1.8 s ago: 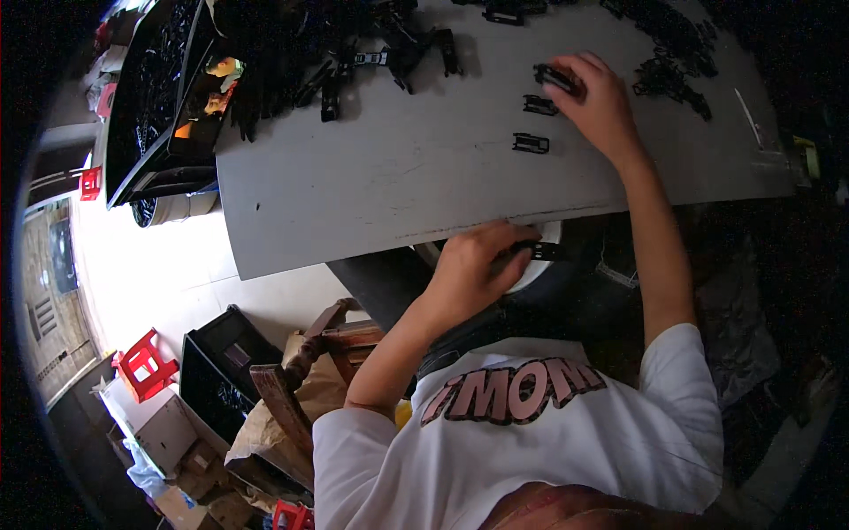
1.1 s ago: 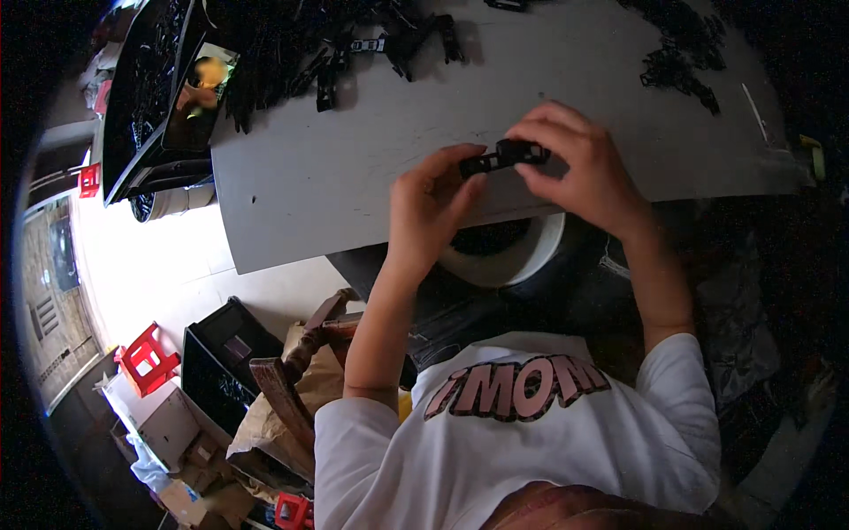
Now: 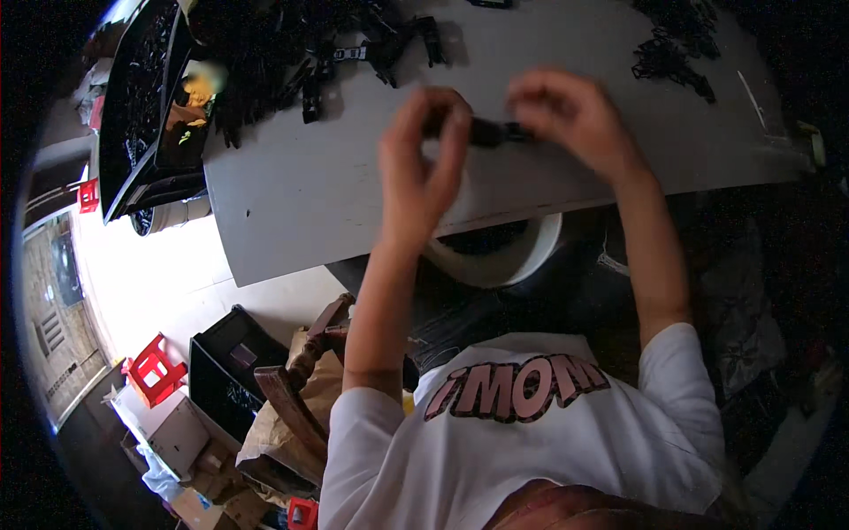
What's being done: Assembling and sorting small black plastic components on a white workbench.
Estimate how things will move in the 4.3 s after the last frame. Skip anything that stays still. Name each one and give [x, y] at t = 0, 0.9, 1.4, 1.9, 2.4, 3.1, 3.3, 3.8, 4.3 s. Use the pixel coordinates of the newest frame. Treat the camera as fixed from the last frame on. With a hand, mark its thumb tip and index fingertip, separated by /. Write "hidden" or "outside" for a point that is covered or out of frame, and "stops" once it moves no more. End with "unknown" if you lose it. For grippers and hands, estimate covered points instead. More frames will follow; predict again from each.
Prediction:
small black slotted clip: [519, 132] [519, 132] [522, 138] [468, 177] hidden hidden hidden hidden hidden
black plastic cover frame: hidden [576, 88] [537, 136] [503, 168] [492, 169] [425, 205] [383, 199] hidden hidden
long black forked plastic piece: hidden [435, 138] [467, 170] [457, 168] [459, 166] [418, 195] [377, 191] hidden hidden
left hand: [462, 112]/[458, 105] [439, 141]/[418, 105] [454, 177]/[445, 149] [464, 180]/[460, 149] [471, 171]/[465, 142] [422, 157]/[422, 162] [379, 159]/[377, 150] [364, 59]/[357, 38] [448, 154]/[444, 119]
right hand: [518, 110]/[511, 89] [567, 80]/[575, 61] [534, 141]/[531, 116] [502, 175]/[494, 147] [491, 181]/[482, 150] [535, 21]/[530, 8] outside [590, 48]/[584, 25] [563, 81]/[574, 74]

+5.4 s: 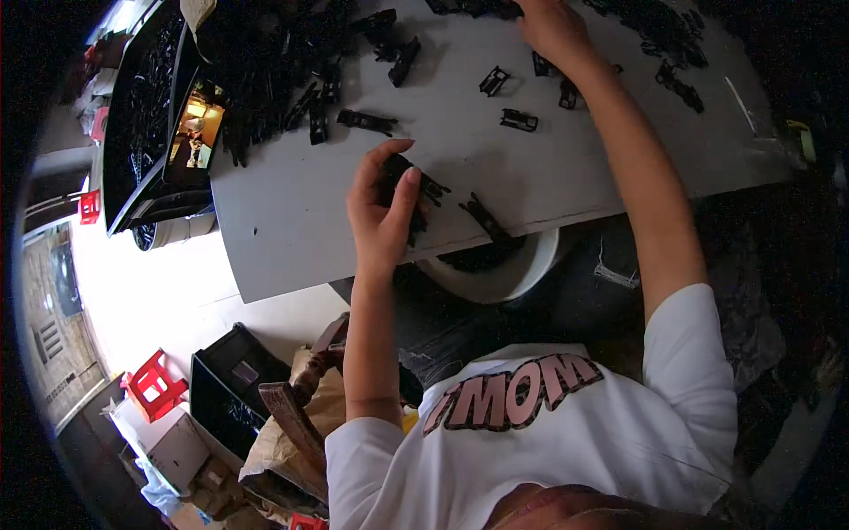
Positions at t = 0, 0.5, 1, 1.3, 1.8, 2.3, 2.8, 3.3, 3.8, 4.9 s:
long black forked plastic piece: [417, 179] [426, 181] [436, 170] [438, 167] [430, 162] [431, 165] [480, 264] hidden hidden hidden
long black forked plastic piece: [486, 219] [486, 219] [486, 219] [486, 219] [486, 219] [486, 219] [455, 187] [425, 159] [445, 164] [450, 169]
small black slotted clip: [519, 121] [519, 121] [509, 119] [508, 122] [451, 163] hidden hidden hidden hidden hidden
black plastic cover frame: hidden [530, 109] [523, 115] [524, 125] [467, 165] [453, 161] [494, 257] hidden hidden hidden
small black slotted clip: [495, 81] [495, 81] [495, 81] [495, 81] [495, 81] [495, 81] [495, 81] [489, 92] [498, 117] [496, 121]
black plastic cover frame: hidden hidden hidden hidden hidden hidden [507, 170] [503, 102] hidden hidden
left hand: [415, 168]/[407, 144] [416, 169]/[413, 142] [415, 161]/[415, 140] [415, 160]/[415, 140] [434, 161]/[422, 141] [433, 175]/[417, 155] [474, 275]/[476, 251] [425, 179]/[411, 162] [441, 185]/[428, 163] [448, 186]/[435, 161]
right hand: [521, 16]/[518, 3] [533, 121]/[532, 95] [524, 124]/[523, 101] [521, 127]/[518, 105] [462, 174]/[452, 146] [457, 177]/[470, 161] [501, 182]/[493, 145] [496, 90]/[482, 72] [499, 111]/[482, 98] [514, 84]/[520, 66]

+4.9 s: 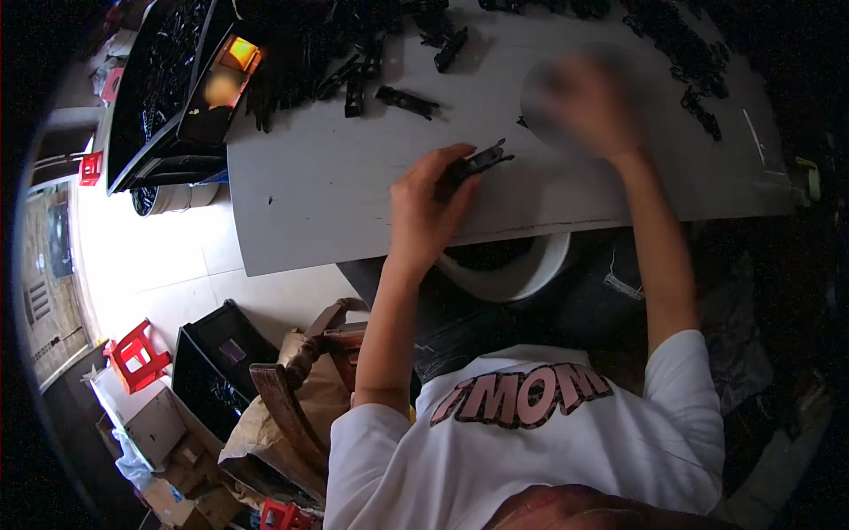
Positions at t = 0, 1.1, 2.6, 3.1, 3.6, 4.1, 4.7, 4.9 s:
long black forked plastic piece: [480, 162] [474, 173] [463, 193] hidden hidden hidden hidden hidden
long black forked plastic piece: [407, 101] [407, 101] [407, 101] [407, 101] [433, 134] [453, 166] [464, 169] [476, 168]
black plastic cover frame: hidden [494, 174] [475, 199] hidden hidden hidden hidden hidden
small black slotted clip: hidden hidden [582, 85] [513, 132] [513, 132] [508, 138] hidden hidden
black plastic cover frame: hidden hidden hidden hidden [545, 51] [526, 136] [491, 170] [500, 166]
left hand: [476, 179]/[466, 152] [472, 180]/[468, 150] [453, 174]/[453, 170] [390, 113]/[395, 91] [414, 157]/[413, 132] [433, 171]/[435, 161] [476, 165]/[471, 141] [481, 174]/[472, 137]
right hand: [547, 88]/[554, 72] [493, 188]/[493, 161] [587, 97]/[575, 76] [563, 8]/[572, 8] [551, 65]/[553, 39] [527, 146]/[510, 122] [496, 175]/[483, 150] [502, 184]/[503, 156]

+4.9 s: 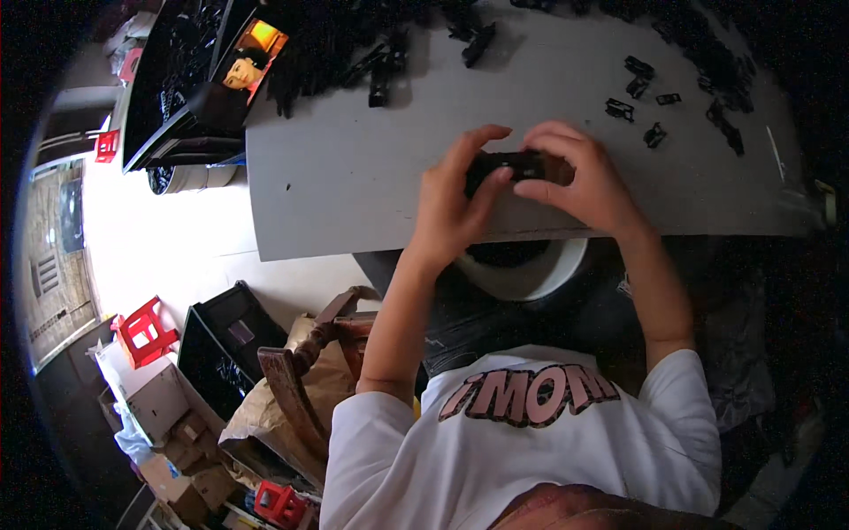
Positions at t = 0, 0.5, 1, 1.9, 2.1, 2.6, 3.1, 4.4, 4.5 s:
long black forked plastic piece: [501, 166] [473, 196] hidden hidden hidden hidden hidden hidden hidden
black plastic cover frame: [525, 166] [482, 205] hidden hidden hidden hidden hidden hidden hidden
small black slotted clip: [620, 110] [620, 110] [620, 110] [620, 110] [620, 110] [555, 129] [554, 126] hidden hidden
black plastic cover frame: hidden hidden [663, 76] [630, 178] [606, 166] [561, 140] [563, 130] hidden hidden
long black forked plastic piece: [478, 45] [478, 45] [478, 45] [478, 45] [481, 53] [490, 75] [499, 99] hidden hidden
left hand: [506, 172]/[499, 134] [470, 158]/[466, 160] [584, 124]/[590, 110] [501, 84]/[486, 60] [458, 56]/[438, 44] [486, 67]/[476, 48] [480, 106]/[483, 91] [539, 242]/[549, 215] [533, 225]/[544, 199]
right hand: [526, 183]/[529, 156] [564, 0]/[583, 3] [653, 81]/[660, 55] [627, 176]/[639, 156] [605, 166]/[612, 145] [553, 142]/[575, 134] [561, 141]/[569, 119] [646, 145]/[643, 125] [640, 145]/[637, 125]

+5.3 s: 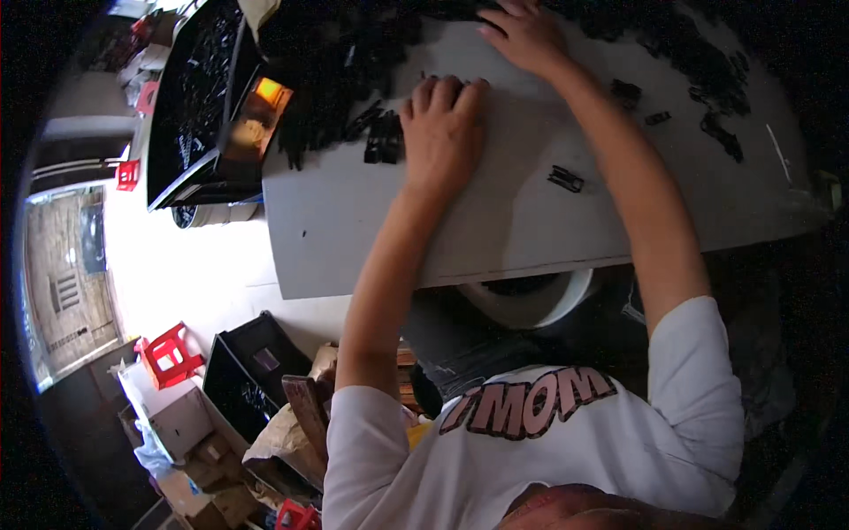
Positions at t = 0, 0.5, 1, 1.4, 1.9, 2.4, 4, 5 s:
small black slotted clip: [565, 179] [565, 179] [565, 179] [565, 179] [555, 178] [522, 204] hidden hidden
bunch of black plastic cover frames: [497, 20] [529, 86] [547, 88] stops
long black forked plastic piece: hidden [429, 95] [480, 211] [497, 208] [493, 202] [489, 201] hidden hidden
black plastic cover frame: hidden hidden [617, 154] [622, 144] [584, 185] [531, 201] hidden hidden
long black forked plastic piece: hidden hidden [448, 141] [448, 141] [448, 141] [448, 141] hidden [479, 191]
left hand: [470, 111]/[478, 79] [437, 105]/[431, 76] [485, 209]/[482, 179] [490, 210]/[487, 184] [478, 206]/[480, 187] [479, 199]/[480, 182] [457, 154]/[452, 121] [479, 195]/[474, 166]
right hand: [486, 33]/[484, 11] [536, 87]/[531, 77] [618, 135]/[616, 116] [608, 142]/[611, 116] [579, 184]/[586, 162] [533, 210]/[531, 187] [579, 175]/[577, 161] [600, 171]/[607, 144]

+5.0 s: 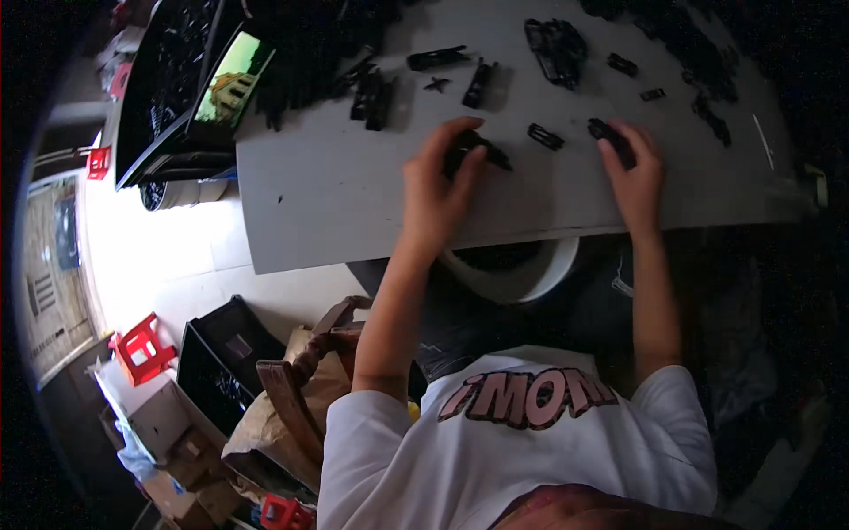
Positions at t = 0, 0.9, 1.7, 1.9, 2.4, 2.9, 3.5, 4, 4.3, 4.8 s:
long black forked plastic piece: [483, 150] [470, 169] [486, 173] [492, 175] [484, 176] [461, 195] hidden hidden hidden hidden
small black slotted clip: [545, 136] [531, 143] [536, 153] [527, 166] hidden hidden hidden hidden hidden hidden
black plastic cover frame: [613, 142] [607, 143] [542, 159] [539, 173] [503, 182] [467, 203] hidden hidden hidden hidden
long black forked plastic piece: [479, 82] [479, 82] [479, 82] [479, 82] [479, 82] [479, 82] [481, 90] [498, 173] [490, 182] [488, 201]
black plastic cover frame: hidden hidden hidden hidden hidden hidden [595, 151] [546, 160] [529, 177] [534, 178]
left hand: [482, 154]/[479, 124] [460, 173]/[455, 144] [475, 185]/[475, 155] [479, 187]/[480, 155] [484, 176]/[477, 145] [459, 155]/[454, 156] [475, 108]/[465, 89] [473, 178]/[474, 161] [464, 181]/[469, 170] [474, 212]/[476, 187]
right hand: [602, 142]/[611, 117] [530, 156]/[531, 127] [537, 166]/[548, 146] [534, 175]/[535, 148] [505, 191]/[506, 166] [545, 79]/[557, 72] [628, 109]/[638, 107] [550, 161]/[546, 145] [587, 163]/[582, 138] [544, 190]/[538, 162]

